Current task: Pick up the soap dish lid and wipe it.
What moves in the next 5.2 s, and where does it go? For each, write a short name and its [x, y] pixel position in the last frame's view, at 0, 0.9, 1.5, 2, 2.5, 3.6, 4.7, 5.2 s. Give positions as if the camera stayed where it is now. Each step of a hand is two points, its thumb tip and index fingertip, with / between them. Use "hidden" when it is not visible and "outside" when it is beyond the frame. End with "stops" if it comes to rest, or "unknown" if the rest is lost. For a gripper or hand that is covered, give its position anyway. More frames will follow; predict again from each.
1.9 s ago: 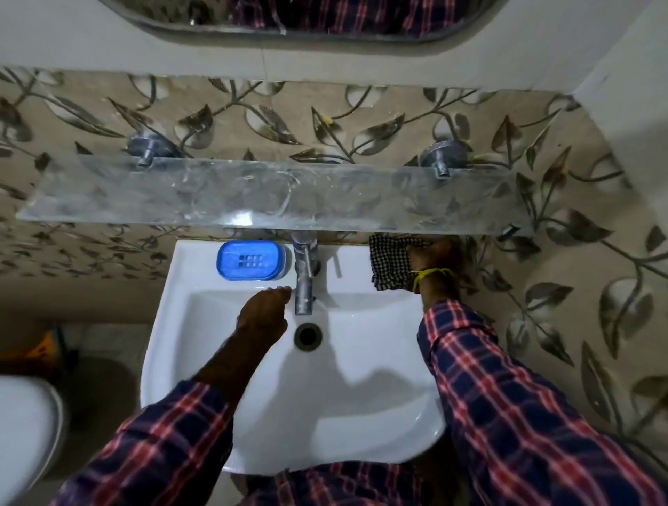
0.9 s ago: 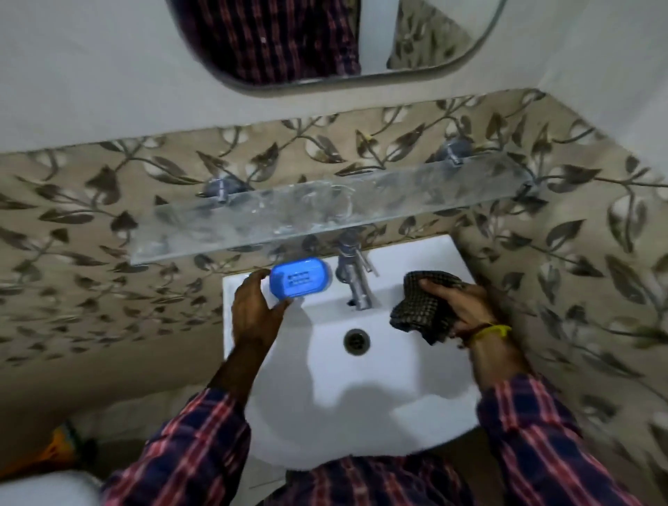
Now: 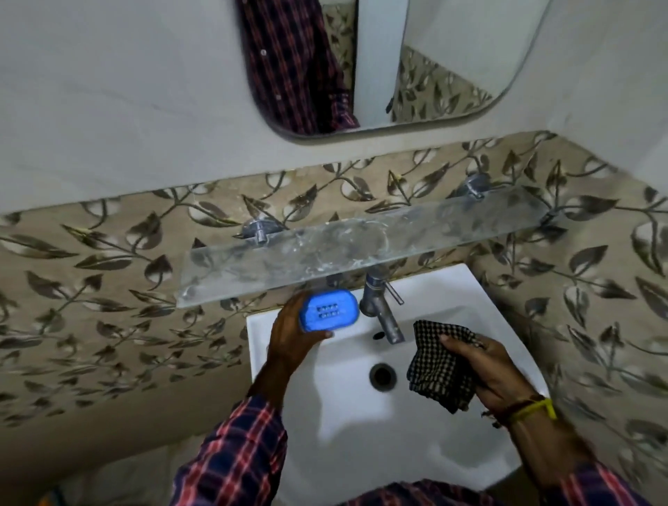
blue plastic soap dish lid: [330, 310] [392, 333] [396, 339] [421, 336] [403, 335] [416, 323] stops
black and white checkered cloth: [443, 364] [460, 338] [461, 327] [463, 336] [481, 332] [453, 330] [457, 354] [458, 357]
left hand: [334, 336]/[308, 293] [404, 362]/[380, 308] [411, 360]/[412, 300] [429, 360]/[441, 302] [387, 298]/[410, 286] [432, 284]/[430, 273] [431, 279]/[431, 271] [422, 287]/[427, 277]
right hand: [441, 338]/[438, 333] [453, 320]/[454, 311] [448, 315]/[457, 306] [448, 322]/[455, 313] [464, 310]/[470, 299] [443, 304]/[443, 290] [439, 339]/[453, 317] [440, 347]/[452, 319]

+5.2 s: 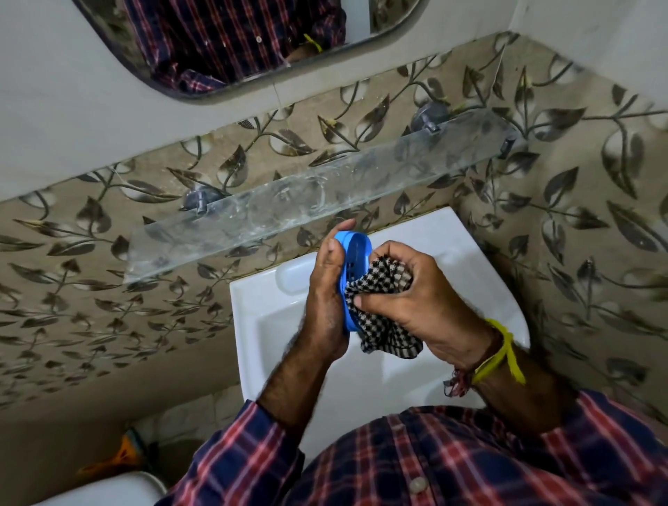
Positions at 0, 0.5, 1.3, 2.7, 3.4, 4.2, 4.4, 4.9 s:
blue plastic soap dish lid: [354, 273] [350, 276] [349, 278] [353, 277] [338, 276] [339, 275] [337, 281] [327, 270]
black and white checkered cloth: [384, 308] [377, 306] [379, 307] [391, 297] [370, 308] [381, 300] [377, 300] [363, 304]
left hand: [341, 241]/[359, 229] [339, 231]/[358, 229] [337, 229]/[361, 238] [342, 259]/[349, 240] [311, 234]/[346, 234] [321, 269]/[318, 232] [346, 282]/[337, 237] [306, 245]/[329, 224]
right hand: [355, 301]/[365, 271] [360, 317]/[365, 288] [351, 319]/[363, 291] [354, 289]/[378, 266] [342, 321]/[359, 289] [348, 300]/[376, 272] [341, 292]/[369, 266] [334, 305]/[360, 281]

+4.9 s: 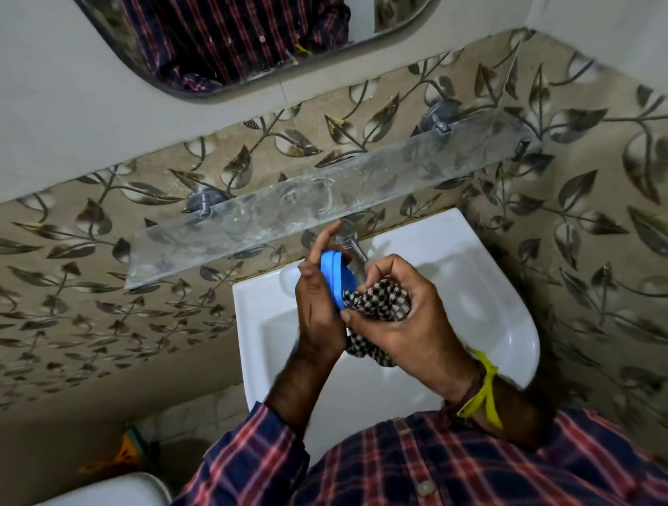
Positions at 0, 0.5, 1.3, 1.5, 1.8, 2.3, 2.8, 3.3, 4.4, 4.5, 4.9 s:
blue plastic soap dish lid: [337, 278] [347, 274] [359, 299] [366, 307] [363, 314] [360, 312] [355, 294] [338, 287] [352, 288] stops
black and white checkered cloth: [375, 313] [376, 305] [420, 271] [382, 277] [376, 292] [368, 288] [364, 318] [375, 335] [376, 269] [370, 277] [363, 292]
left hand: [316, 253]/[338, 229] [319, 257]/[357, 241] [318, 259]/[369, 255] [329, 261]/[381, 262] [328, 265]/[380, 263] [329, 257]/[381, 257] [326, 249]/[373, 254] [304, 239]/[353, 243] [314, 242]/[363, 244] [322, 239]/[368, 243] [319, 240]/[366, 239]
right hand: [344, 314]/[372, 290] [349, 312]/[370, 286] [396, 259]/[404, 244] [371, 280]/[369, 261] [367, 296]/[363, 265] [360, 295]/[357, 270] [358, 325]/[348, 309] [377, 347]/[357, 321] [370, 274]/[375, 259] [364, 282]/[366, 264] [367, 295]/[361, 270]

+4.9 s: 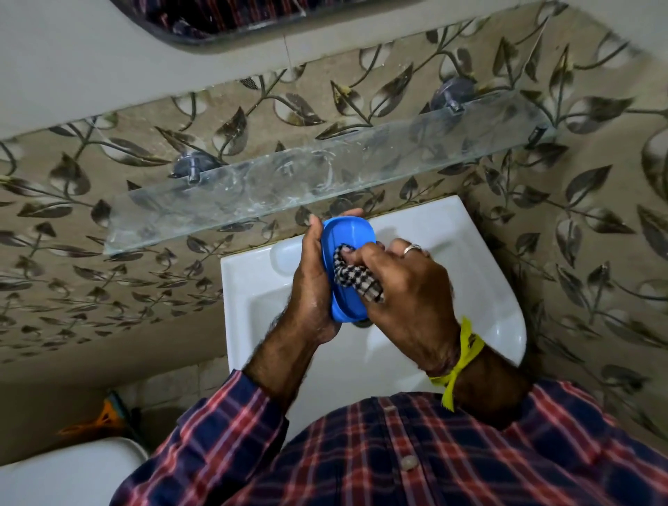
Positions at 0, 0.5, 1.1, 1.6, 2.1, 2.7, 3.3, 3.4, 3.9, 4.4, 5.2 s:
blue plastic soap dish lid: [347, 269] [349, 284] [342, 277] [328, 271] [330, 265] [316, 254] [329, 265] [317, 265] [317, 254] [345, 275] [329, 292]
black and white checkered cloth: [358, 275] [354, 264] [360, 269] [354, 274] [357, 299] [383, 291] [347, 287] [349, 294] [380, 304] [396, 243] [372, 277]
left hand: [315, 217]/[365, 220] [324, 232]/[367, 233] [311, 231]/[352, 230] [297, 223]/[336, 220] [302, 216]/[340, 214] [282, 214]/[323, 207] [296, 219]/[336, 214] [287, 220]/[326, 214] [281, 210]/[324, 200] [350, 267]/[353, 264] [337, 274]/[330, 260]
right hand: [362, 279]/[358, 252] [368, 270]/[364, 237] [367, 281]/[364, 249] [359, 285]/[354, 261] [358, 306]/[346, 282] [360, 291]/[366, 256] [364, 284]/[343, 263] [373, 298]/[346, 275] [354, 300]/[362, 278] [391, 246]/[376, 221] [373, 284]/[352, 244]

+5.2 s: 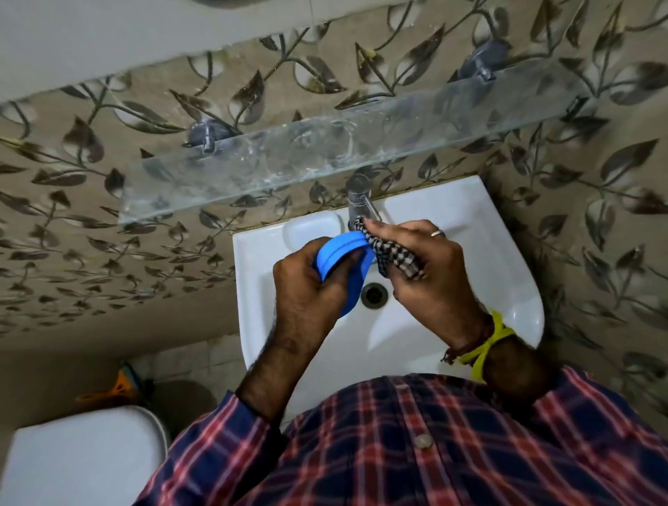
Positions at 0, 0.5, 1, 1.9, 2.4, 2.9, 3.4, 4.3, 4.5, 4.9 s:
blue plastic soap dish lid: [347, 267] [342, 269] [346, 267] [340, 266] [350, 260] [342, 249] [362, 278] [341, 252] [334, 240] [333, 231]
black and white checkered cloth: [391, 254] [386, 251] [386, 260] [379, 249] [383, 247] [386, 234] [373, 240] [399, 247] [403, 243] [403, 236]
left hand: [356, 249]/[349, 234] [346, 240]/[343, 228] [344, 252]/[340, 241] [330, 254]/[326, 250] [349, 247]/[344, 251] [340, 242]/[337, 245] [368, 255]/[362, 254] [321, 220]/[318, 211] [313, 210]/[308, 203] [301, 222]/[297, 222]
right hand: [392, 261]/[373, 218] [369, 252]/[368, 210] [399, 256]/[369, 222] [392, 260]/[363, 220] [393, 251]/[366, 211] [383, 237]/[377, 195] [396, 243]/[364, 204] [384, 251]/[380, 221] [384, 243]/[384, 215] [383, 232]/[394, 191]

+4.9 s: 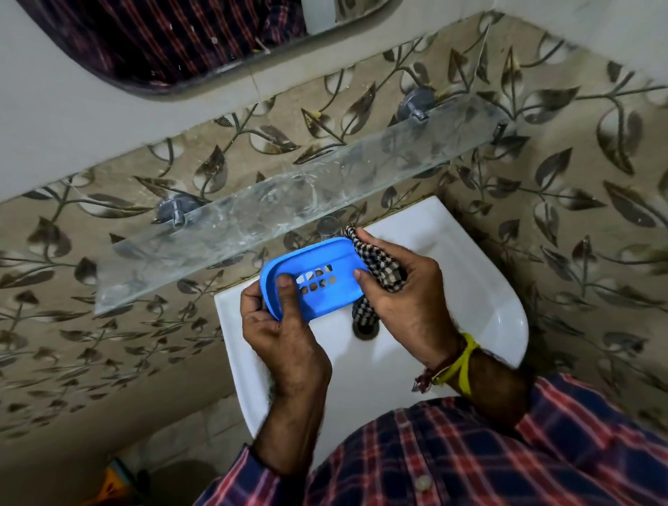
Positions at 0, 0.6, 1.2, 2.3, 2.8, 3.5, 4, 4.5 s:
blue plastic soap dish lid: [314, 279] [346, 280] [315, 274] [337, 297] [337, 298] [325, 281] [322, 273] [317, 268]
black and white checkered cloth: [380, 270] [387, 240] [379, 281] [358, 266] [349, 257] [342, 300] [348, 291] [363, 317]
left hand: [282, 277]/[278, 278] [379, 296]/[317, 250] [304, 262]/[336, 255] [305, 273]/[347, 257] [301, 270]/[345, 253] [286, 264]/[343, 252] [287, 253]/[347, 250] [276, 247]/[331, 244]
right hand: [361, 271]/[363, 231] [372, 241]/[371, 217] [382, 279]/[372, 251] [347, 275]/[343, 234] [330, 267]/[334, 244] [344, 308]/[318, 284] [348, 292]/[323, 276] [363, 312]/[341, 308]

